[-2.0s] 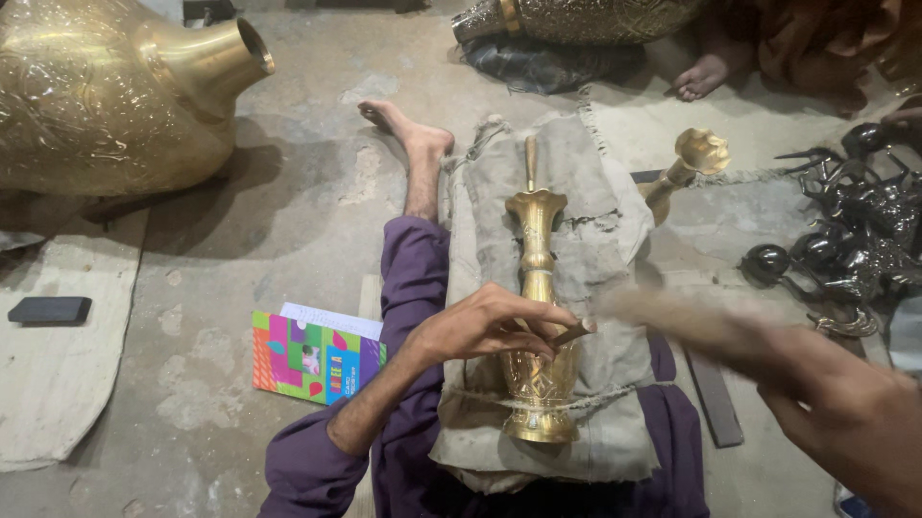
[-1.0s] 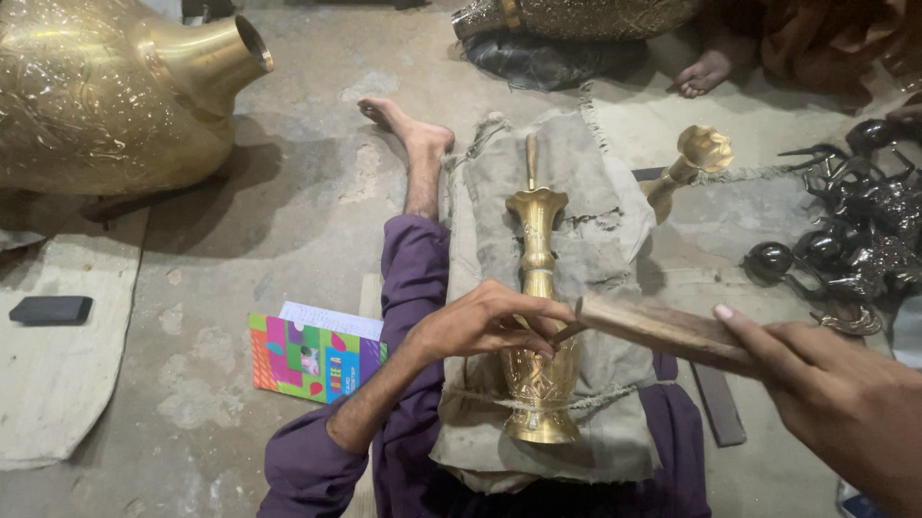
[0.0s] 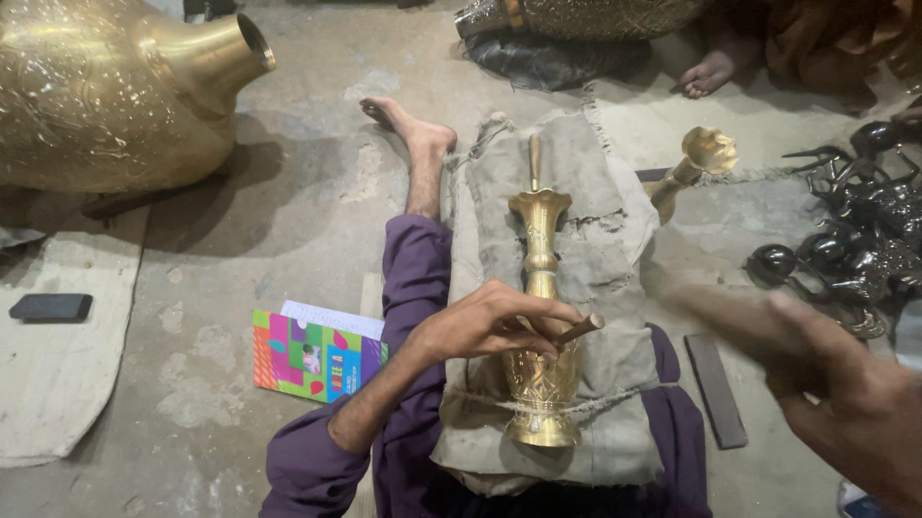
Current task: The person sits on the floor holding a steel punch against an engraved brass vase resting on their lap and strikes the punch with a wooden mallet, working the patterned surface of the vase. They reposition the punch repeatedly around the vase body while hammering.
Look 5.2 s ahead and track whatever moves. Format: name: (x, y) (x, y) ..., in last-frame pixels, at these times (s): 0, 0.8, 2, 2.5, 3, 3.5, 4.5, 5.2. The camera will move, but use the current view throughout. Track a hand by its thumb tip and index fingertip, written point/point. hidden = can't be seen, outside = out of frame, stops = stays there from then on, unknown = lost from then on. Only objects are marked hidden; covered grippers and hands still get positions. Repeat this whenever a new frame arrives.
wooden mallet stick: (749, 328) (754, 327) (738, 318) (716, 332) (696, 334) (758, 327) (771, 335) (702, 320)
right hand: (760, 365)/(781, 288) (769, 366)/(784, 290) (771, 374)/(767, 298) (753, 373)/(738, 330) (770, 385)/(731, 320) (771, 354)/(777, 279) (768, 370)/(766, 295) (754, 375)/(736, 293)

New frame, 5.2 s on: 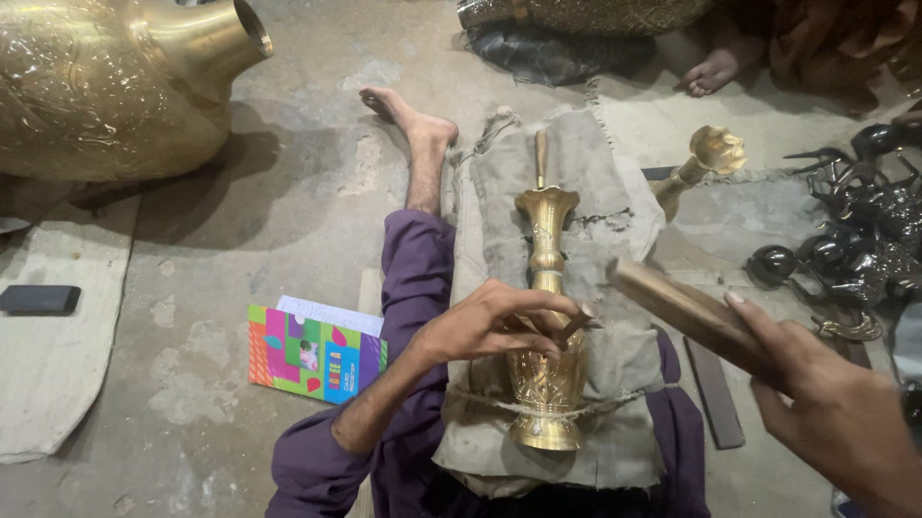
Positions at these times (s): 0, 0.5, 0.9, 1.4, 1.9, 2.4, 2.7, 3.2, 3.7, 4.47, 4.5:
wooden mallet stick: (706, 322) (765, 303) (740, 326) (716, 321) (695, 331) (739, 330) (713, 338) (605, 419) (529, 429) (732, 369) (732, 361)
steel punch: (573, 325) (579, 330) (582, 328) (577, 324) (579, 329) (575, 325) (575, 331) (451, 347) (480, 323) (533, 281) (540, 285)
left hand: (550, 350)/(575, 307) (551, 349)/(586, 309) (553, 349)/(588, 310) (550, 345)/(580, 306) (550, 346)/(586, 308) (547, 345)/(578, 305) (545, 352)/(576, 313) (479, 357)/(467, 334) (499, 444)/(505, 428) (541, 315)/(549, 269) (549, 320)/(562, 276)
right hand: (756, 378)/(741, 295) (754, 363)/(786, 283) (756, 378)/(767, 299) (766, 383)/(757, 300) (768, 381)/(745, 316) (784, 384)/(783, 308) (768, 378)/(756, 305) (660, 465)/(643, 404) (603, 471)/(586, 409) (614, 424)/(633, 402) (612, 421)/(630, 399)

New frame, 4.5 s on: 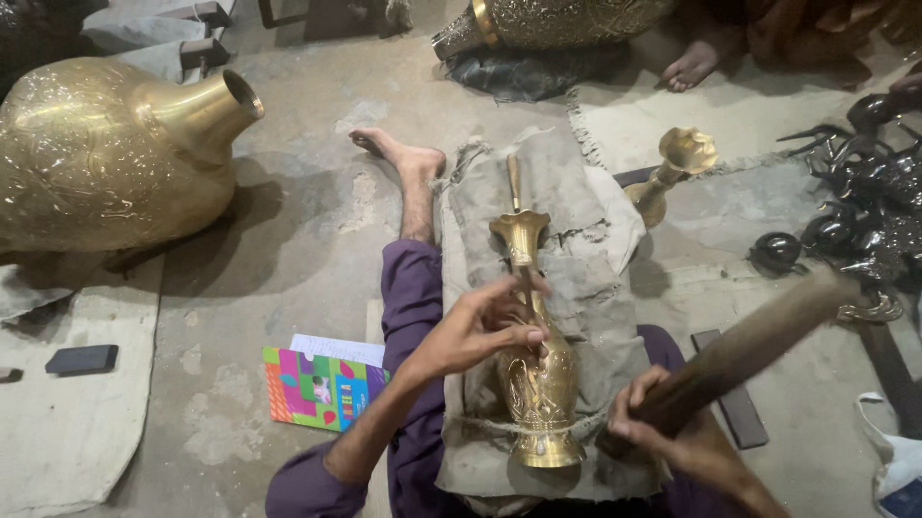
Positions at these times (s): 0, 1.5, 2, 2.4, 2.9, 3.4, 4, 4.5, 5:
wooden mallet stick: (735, 357) (673, 301) (676, 300) (673, 309) (686, 308) (728, 271) (716, 313) (678, 321) (720, 293)
steel punch: (529, 302) (562, 313) (563, 312) (562, 317) (564, 317) (565, 319) (567, 322) (564, 330) (572, 323)
left hand: (539, 337)/(550, 291) (547, 351)/(564, 306) (546, 349)/(564, 299) (544, 350)/(561, 302) (542, 359)/(560, 309) (544, 355)/(564, 307) (544, 355)/(564, 310) (542, 355)/(567, 314) (548, 352)/(572, 310)
right hand: (621, 428)/(638, 404) (739, 349)/(711, 279) (740, 353)/(716, 281) (737, 355)/(710, 282) (745, 361)/(710, 286) (754, 339)/(749, 265) (747, 361)/(716, 285) (745, 356)/(722, 286) (774, 348)/(753, 269)

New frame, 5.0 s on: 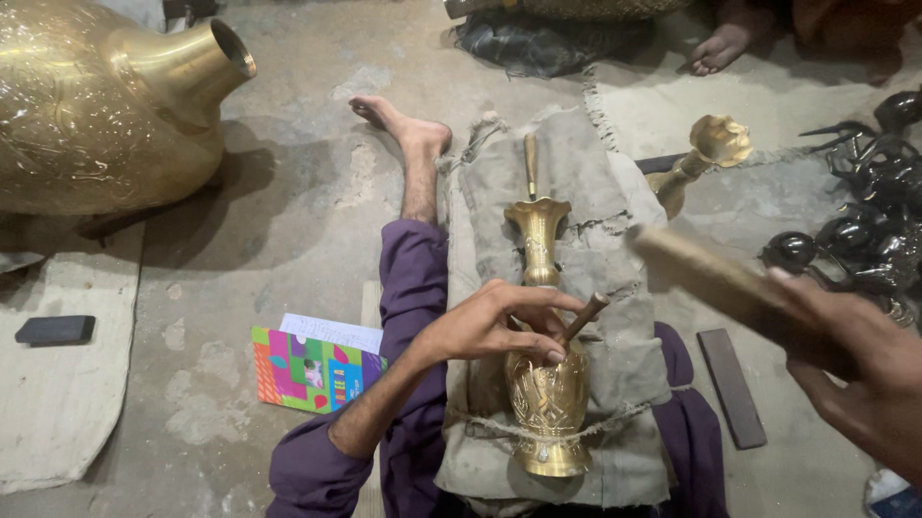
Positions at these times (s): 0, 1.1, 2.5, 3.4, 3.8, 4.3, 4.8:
wooden mallet stick: (738, 295) (765, 283) (755, 287) (693, 317) stops
right hand: (790, 356)/(777, 272) (774, 360)/(753, 292) (787, 342)/(785, 262) (778, 360)/(751, 286) (782, 352)/(750, 280) (774, 355)/(737, 284) (771, 351)/(744, 283)

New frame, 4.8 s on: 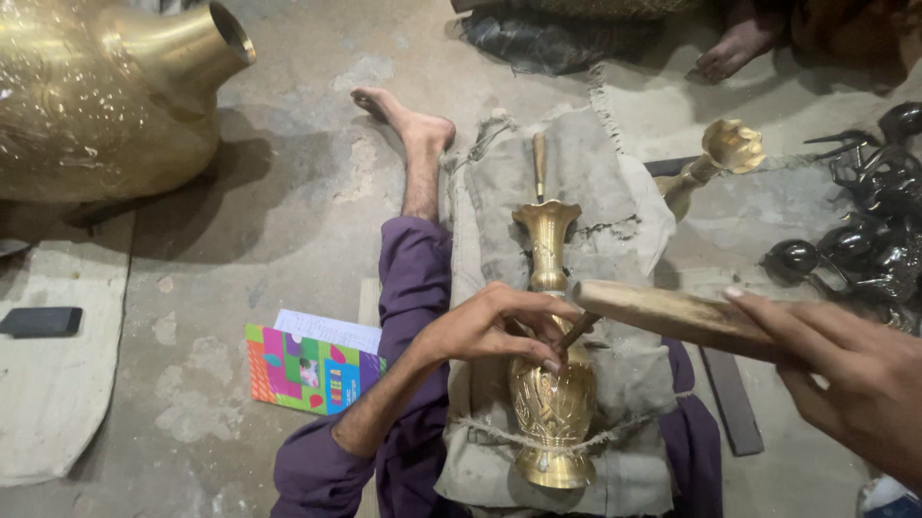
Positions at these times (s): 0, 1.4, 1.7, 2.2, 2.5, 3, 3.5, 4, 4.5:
wooden mallet stick: (691, 319) (768, 287) (690, 317) (693, 316) (693, 312) (695, 313) (693, 308) stops
right hand: (775, 361)/(751, 292) (778, 358)/(746, 284) (782, 358)/(750, 284) (783, 357)/(749, 280) (776, 352)/(741, 283) (786, 345)/(751, 270) (790, 347)/(752, 277) (787, 348)/(739, 278) (787, 346)/(745, 275)

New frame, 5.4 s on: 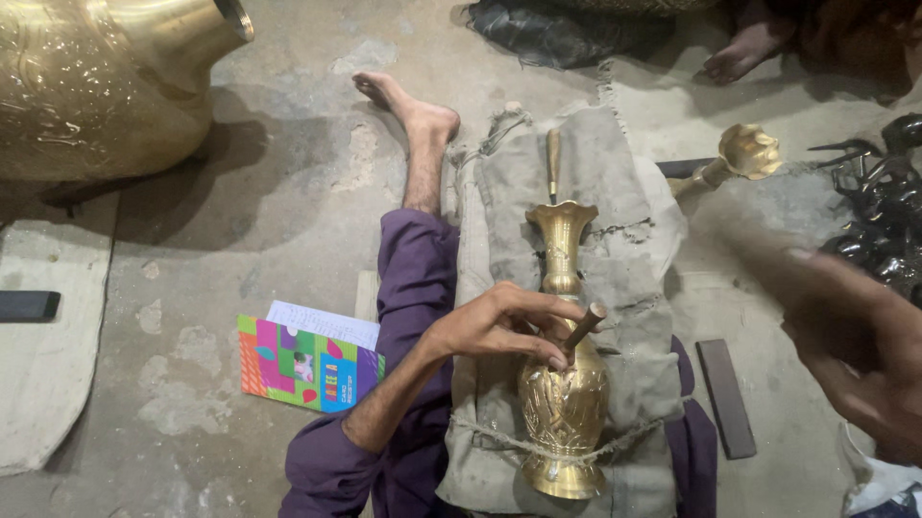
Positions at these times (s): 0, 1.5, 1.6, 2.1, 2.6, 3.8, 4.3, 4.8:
wooden mallet stick: (785, 273) (706, 305) (773, 263) (765, 258) (742, 253) (710, 299) (780, 254) (753, 256)
right hand: (796, 336)/(794, 255) (804, 335)/(765, 272) (796, 332)/(779, 256) (796, 343)/(755, 268) (806, 329)/(802, 242) (785, 342)/(757, 265) (785, 327)/(777, 266) (779, 330)/(754, 256)

